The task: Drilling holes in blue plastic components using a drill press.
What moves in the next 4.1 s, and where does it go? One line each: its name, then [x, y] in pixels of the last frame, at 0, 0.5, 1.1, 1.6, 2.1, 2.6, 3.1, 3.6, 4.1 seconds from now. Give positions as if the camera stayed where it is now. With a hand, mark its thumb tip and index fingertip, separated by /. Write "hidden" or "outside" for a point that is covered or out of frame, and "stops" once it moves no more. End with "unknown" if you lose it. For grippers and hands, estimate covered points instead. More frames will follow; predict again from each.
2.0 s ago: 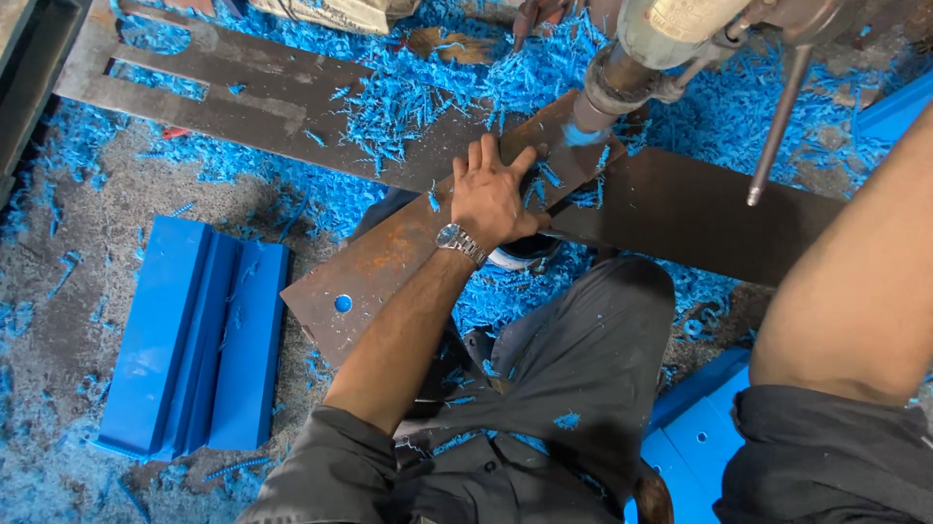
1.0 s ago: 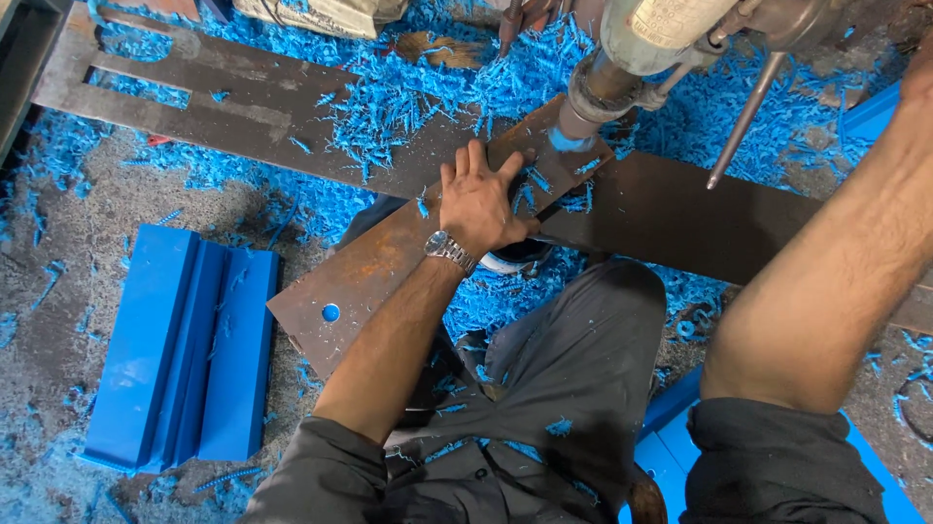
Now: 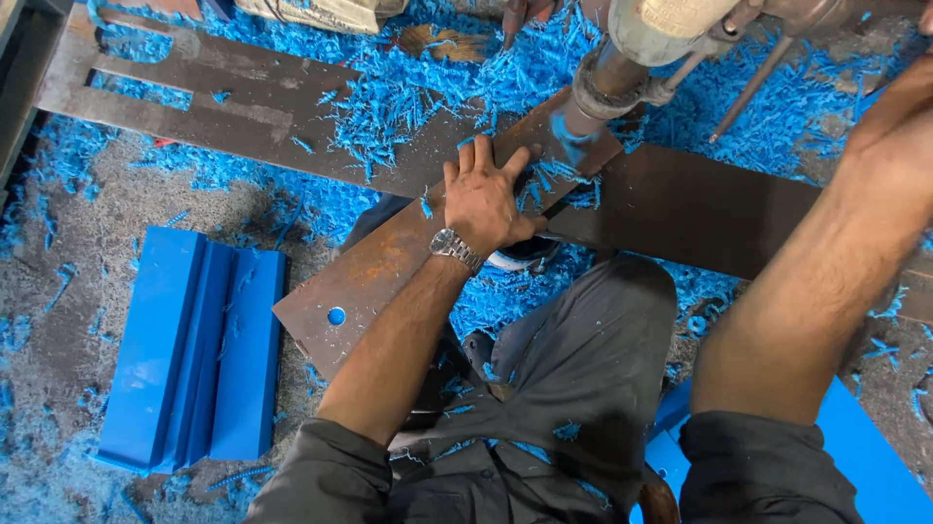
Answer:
rusty metal drilling jig holding blue plastic: [440, 233] [442, 239] [449, 249] [448, 247] [437, 275] [430, 371] [421, 383] [415, 377] [404, 369]
drill press feed handle: [755, 84] [793, 30] [795, 44] [801, 133] [866, 209] stops
left hand: [539, 231]/[528, 149] [538, 237]/[524, 157] [543, 243]/[529, 159] [542, 242]/[532, 159] [525, 284]/[526, 204] [483, 419]/[501, 344] [499, 425]/[527, 366] [577, 446]/[608, 404] [593, 407]/[629, 389]
right hand: outside/[914, 113] outside/[911, 127] [923, 126]/[876, 140] outside [645, 268]/[613, 285] [561, 317]/[541, 295] [587, 333]/[559, 310] [571, 340]/[550, 313] [578, 336]/[554, 311]

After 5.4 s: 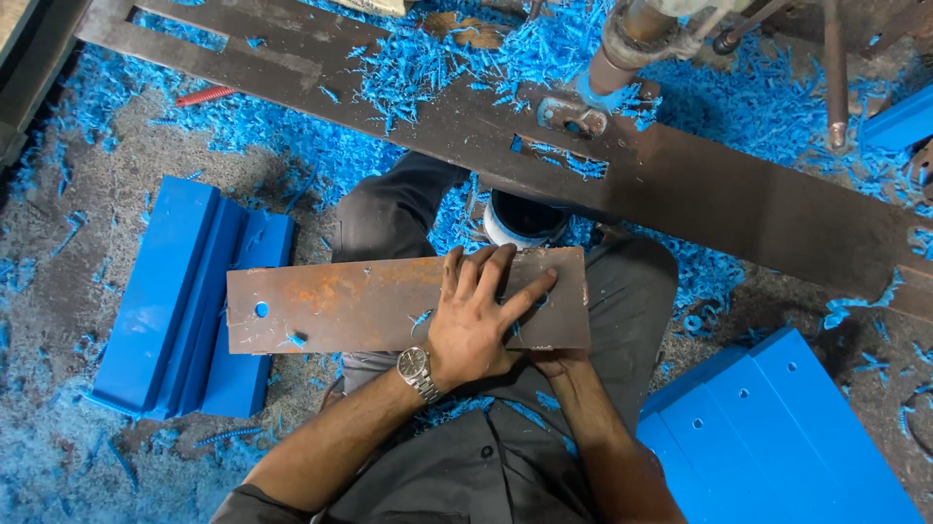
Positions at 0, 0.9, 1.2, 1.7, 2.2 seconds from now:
rusty metal drilling jig holding blue plastic: [408, 304] [423, 308] [425, 309] [426, 313] [413, 323]
left hand: [525, 350]/[553, 272] [543, 352]/[556, 277] [525, 348]/[553, 274] [528, 374]/[552, 300] [499, 395]/[538, 342]
right hand: [566, 279]/[534, 258] [574, 311]/[550, 276] [544, 314]/[559, 275] [548, 304]/[529, 280] [513, 374]/[499, 325]

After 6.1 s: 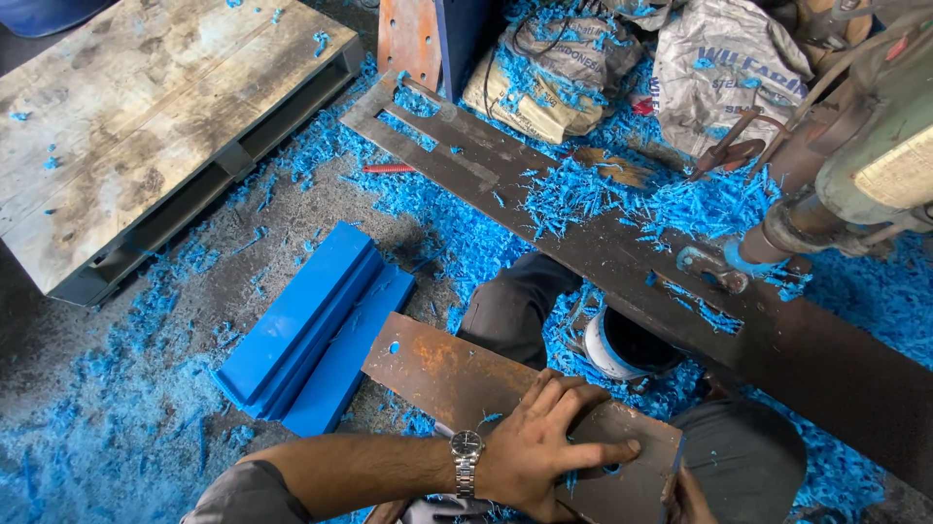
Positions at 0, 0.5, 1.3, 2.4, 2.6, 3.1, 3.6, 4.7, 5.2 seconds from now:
rusty metal drilling jig holding blue plastic: [513, 412] [485, 402] [491, 369] [577, 396] [548, 378] [539, 346] [555, 342] [561, 340] [585, 314]
left hand: outside/[634, 450] [550, 463]/[562, 403] [424, 353]/[429, 347] [673, 403]/[662, 366] [653, 377]/[635, 345] [635, 405]/[662, 330] [628, 391]/[664, 317] [640, 394]/[672, 323] [675, 350]/[694, 276]
right hand: [699, 486]/[674, 471] [642, 457]/[641, 441] [573, 384]/[608, 398] [534, 427]/[529, 408] [529, 408]/[519, 392] [545, 375]/[531, 358] [801, 422]/[798, 410] outside unknown

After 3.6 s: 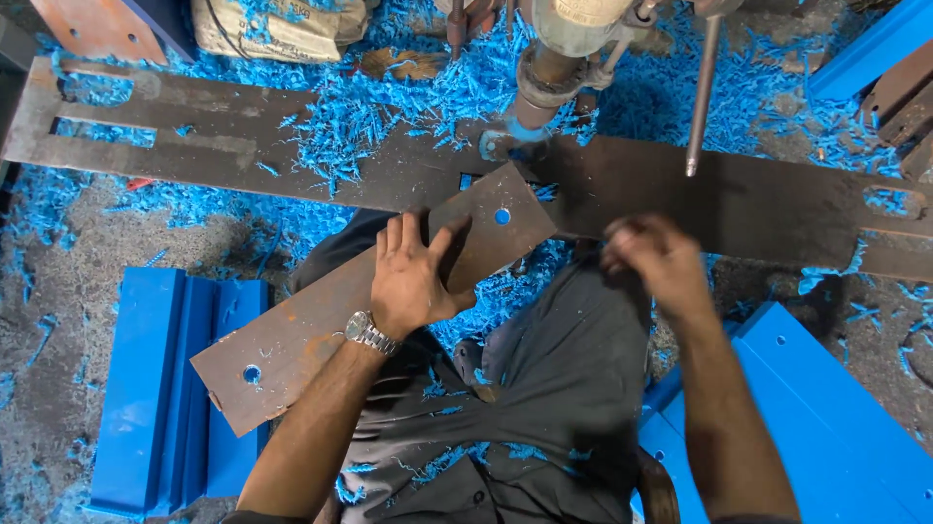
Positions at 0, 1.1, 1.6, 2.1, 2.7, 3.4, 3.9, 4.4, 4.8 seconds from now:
rusty metal drilling jig holding blue plastic: [376, 294] [385, 285] [403, 244] stops
drill press feed handle: [703, 90] [789, 42] hidden hidden [737, 121] [714, 141] [710, 142] [698, 139] [700, 135]
left hand: [468, 298]/[463, 215] [479, 294]/[476, 216] [495, 236]/[479, 156] [495, 242]/[478, 159] stops
right hand: [613, 245]/[610, 234] [811, 187]/[846, 150] unknown

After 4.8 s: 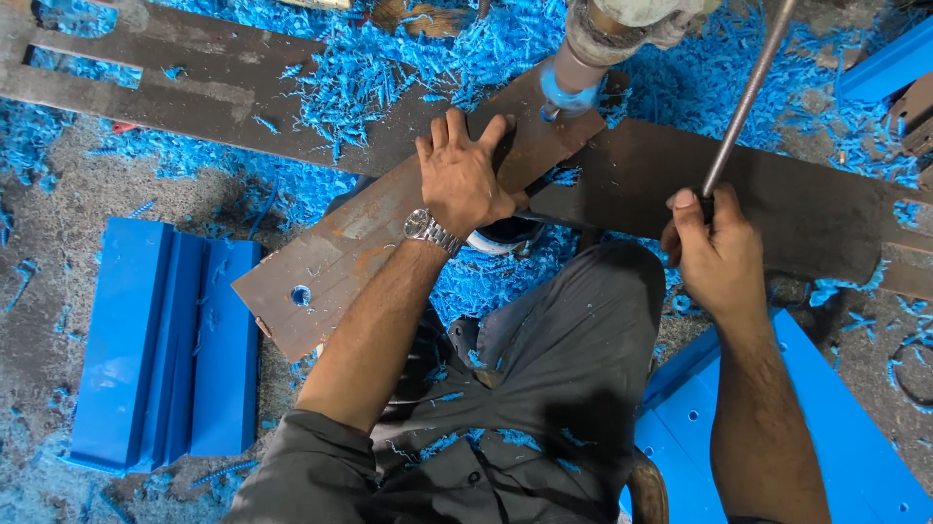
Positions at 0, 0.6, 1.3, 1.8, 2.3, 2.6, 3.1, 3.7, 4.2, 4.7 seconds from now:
drill press feed handle: [749, 96] [748, 89] [741, 86] [744, 76] [744, 72] [741, 65] [741, 52] [741, 34] [751, 19] [764, 24]
right hand: [677, 195]/[679, 212] [667, 178]/[682, 192] [667, 161]/[685, 170] [666, 152]/[692, 147] [664, 134]/[695, 134] [662, 123]/[693, 124] [668, 97]/[701, 97] [681, 77]/[730, 57] [681, 56]/[726, 25] [681, 26]/outside

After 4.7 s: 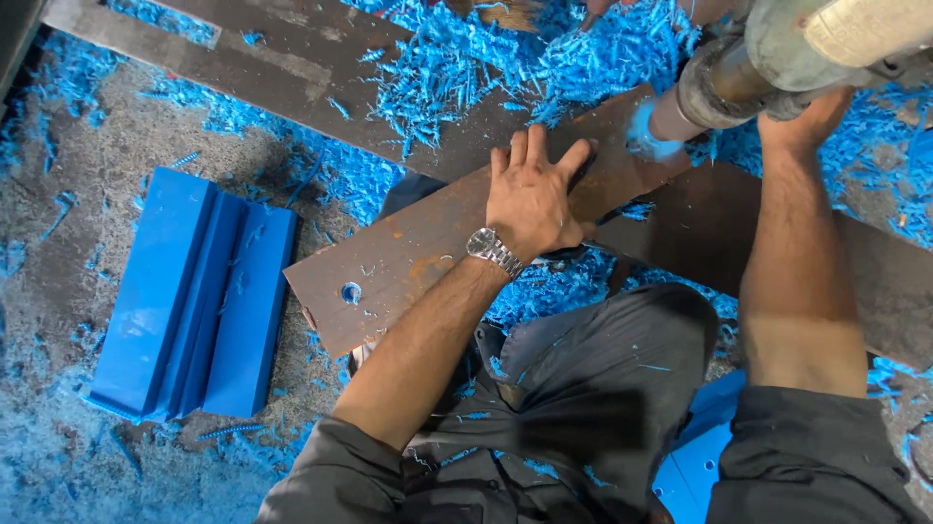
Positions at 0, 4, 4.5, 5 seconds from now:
rusty metal drilling jig holding blue plastic: [490, 218] [472, 234] stops
drill press feed handle: [889, 65] hidden outside [869, 156]
left hand: [586, 230]/[587, 139] [584, 253]/[577, 158] stops

